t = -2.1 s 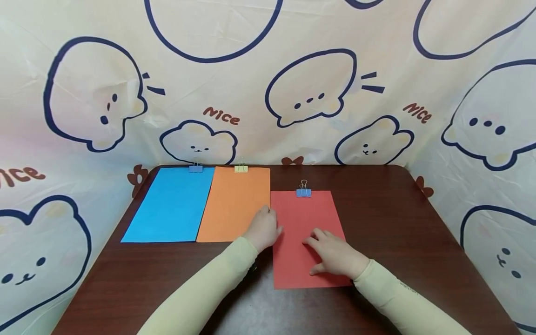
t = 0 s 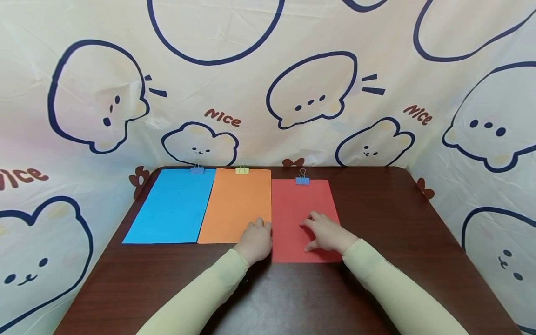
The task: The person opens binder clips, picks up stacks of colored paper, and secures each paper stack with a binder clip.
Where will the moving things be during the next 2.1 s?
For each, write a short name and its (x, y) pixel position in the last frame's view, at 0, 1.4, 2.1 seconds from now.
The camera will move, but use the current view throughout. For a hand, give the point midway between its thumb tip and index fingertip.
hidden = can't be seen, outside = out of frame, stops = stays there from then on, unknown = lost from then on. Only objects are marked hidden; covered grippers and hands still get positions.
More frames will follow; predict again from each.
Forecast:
red paper stack with blue binder clip: (303, 217) (303, 203) (303, 204)
right hand: (297, 238) (296, 222) (295, 222)

